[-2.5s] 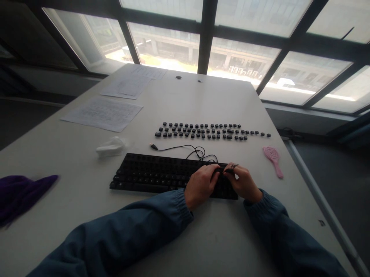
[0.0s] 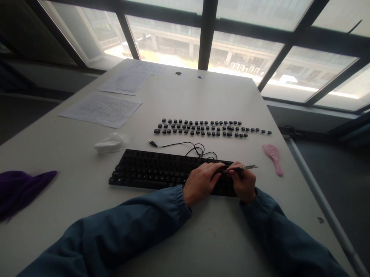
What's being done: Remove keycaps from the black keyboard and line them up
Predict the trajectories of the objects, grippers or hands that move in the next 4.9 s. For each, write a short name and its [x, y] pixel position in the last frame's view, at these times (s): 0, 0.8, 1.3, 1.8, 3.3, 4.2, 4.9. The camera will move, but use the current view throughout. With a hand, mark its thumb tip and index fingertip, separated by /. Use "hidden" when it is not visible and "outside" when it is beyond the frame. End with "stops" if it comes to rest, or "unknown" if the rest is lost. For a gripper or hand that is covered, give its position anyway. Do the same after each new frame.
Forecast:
wire keycap puller: [242, 168] [244, 168] [245, 168] [252, 166] [244, 166] [237, 159] [237, 170]
left hand: [220, 175]/[224, 167] [227, 182]/[224, 177] [227, 185]/[227, 182] [222, 171]/[221, 173] [220, 175]/[225, 173] stops
right hand: [231, 169]/[228, 171] [234, 174]/[230, 177] [239, 177]/[232, 180] [246, 169]/[239, 171] [235, 168]/[233, 172] [231, 164]/[231, 169] [229, 172]/[229, 175]

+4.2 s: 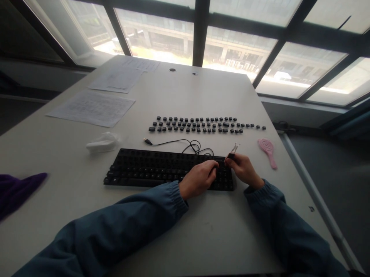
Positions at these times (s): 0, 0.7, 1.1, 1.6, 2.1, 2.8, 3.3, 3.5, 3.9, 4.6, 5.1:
wire keycap puller: [232, 155] [232, 166] [237, 163] [243, 164] [239, 167] [244, 169] [240, 172] [242, 168] [240, 170] [238, 157] [280, 130]
small black keycap: hidden hidden hidden hidden hidden hidden hidden hidden hidden [200, 151] [250, 131]
left hand: [216, 170]/[220, 168] [216, 171]/[220, 169] [216, 172]/[220, 169] [212, 169]/[219, 170] [219, 174]/[222, 170] [222, 174]/[220, 170] [221, 176]/[219, 179] [219, 173]/[217, 173] [191, 163]/[194, 164] [200, 155]/[203, 149] [246, 132]/[247, 130]
right hand: [226, 160]/[226, 165] [225, 168]/[225, 170] [229, 164]/[228, 168] [230, 166]/[228, 169] [226, 169]/[223, 170] [229, 170]/[226, 172] [228, 174]/[224, 179] [234, 170]/[228, 172] [234, 172]/[229, 173] [227, 163]/[226, 162] [264, 134]/[263, 133]

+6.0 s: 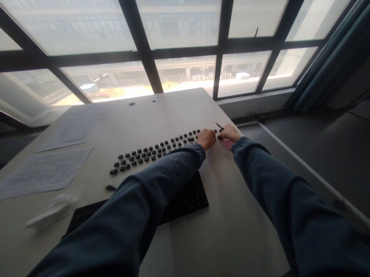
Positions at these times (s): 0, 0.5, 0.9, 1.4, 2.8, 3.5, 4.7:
wire keycap puller: [221, 128] [224, 124] [231, 130] [236, 149] [237, 151] [208, 176] [210, 184]
left hand: [215, 139]/[215, 138] [204, 129]/[207, 128] [207, 130]/[209, 128] [210, 137]/[213, 135] [209, 135]/[213, 132] [196, 199]/[195, 187] [202, 193]/[202, 184]
right hand: [219, 138]/[222, 133] [221, 132]/[224, 131] [223, 134]/[224, 139] [228, 149]/[227, 154] [229, 148]/[224, 155] [209, 177]/[209, 179] [209, 184]/[208, 185]

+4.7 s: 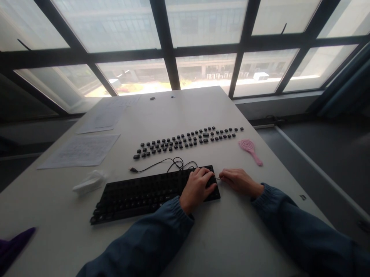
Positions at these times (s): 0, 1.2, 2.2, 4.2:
wire keycap puller: [223, 178] [235, 149] [246, 130] [60, 168]
long black keycap: hidden [224, 145] [240, 135] [239, 137]
left hand: [215, 186]/[215, 177] [199, 173]/[197, 164] [138, 202]/[145, 197] [127, 159]/[132, 160]
right hand: [222, 178]/[221, 179] [228, 149]/[229, 150] [240, 134]/[245, 135] [26, 174]/[55, 192]

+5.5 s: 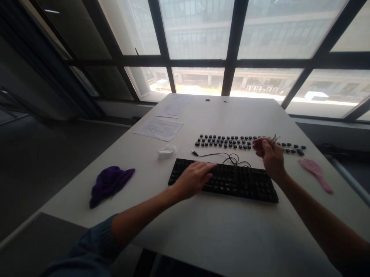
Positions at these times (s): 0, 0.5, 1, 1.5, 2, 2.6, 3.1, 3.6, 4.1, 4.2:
wire keycap puller: [270, 142] [281, 154] [292, 167] [212, 159] [198, 163] [194, 162] [213, 162] [211, 163] [208, 163] [208, 163]
black keyboard: [221, 180] [226, 180] [238, 181] [242, 184] stops
left hand: [211, 176]/[217, 166] [176, 167]/[179, 164] [190, 161]/[193, 160] [190, 164]/[195, 161] [190, 166]/[195, 163] [191, 166]/[195, 163] [189, 179]/[192, 175] [188, 176]/[192, 176] [189, 177]/[194, 176] [189, 176]/[195, 176]

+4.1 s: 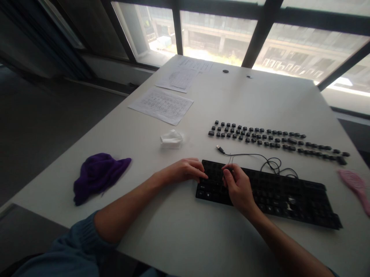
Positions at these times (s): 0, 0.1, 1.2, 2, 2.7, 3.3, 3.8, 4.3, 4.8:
wire keycap puller: [230, 167] [229, 167] [229, 166] [230, 164] [233, 167] [224, 164] [223, 172] [224, 170] [221, 172]
wide black keycap: hidden hidden [205, 178] [210, 139] stops
left hand: [202, 181]/[208, 180] [202, 181]/[210, 181] [205, 182]/[211, 181] [212, 140]/[214, 139] [209, 142]/[211, 139] [212, 188]/[219, 173] [215, 202]/[221, 166] [213, 205]/[218, 162] [213, 205]/[218, 163]
right hand: [224, 169]/[222, 171] [224, 169]/[222, 171] [226, 170]/[223, 171] [227, 169]/[224, 172] [229, 169]/[226, 173] [221, 169]/[219, 172] [220, 177]/[216, 179] [218, 173]/[216, 177] [216, 176]/[214, 180]

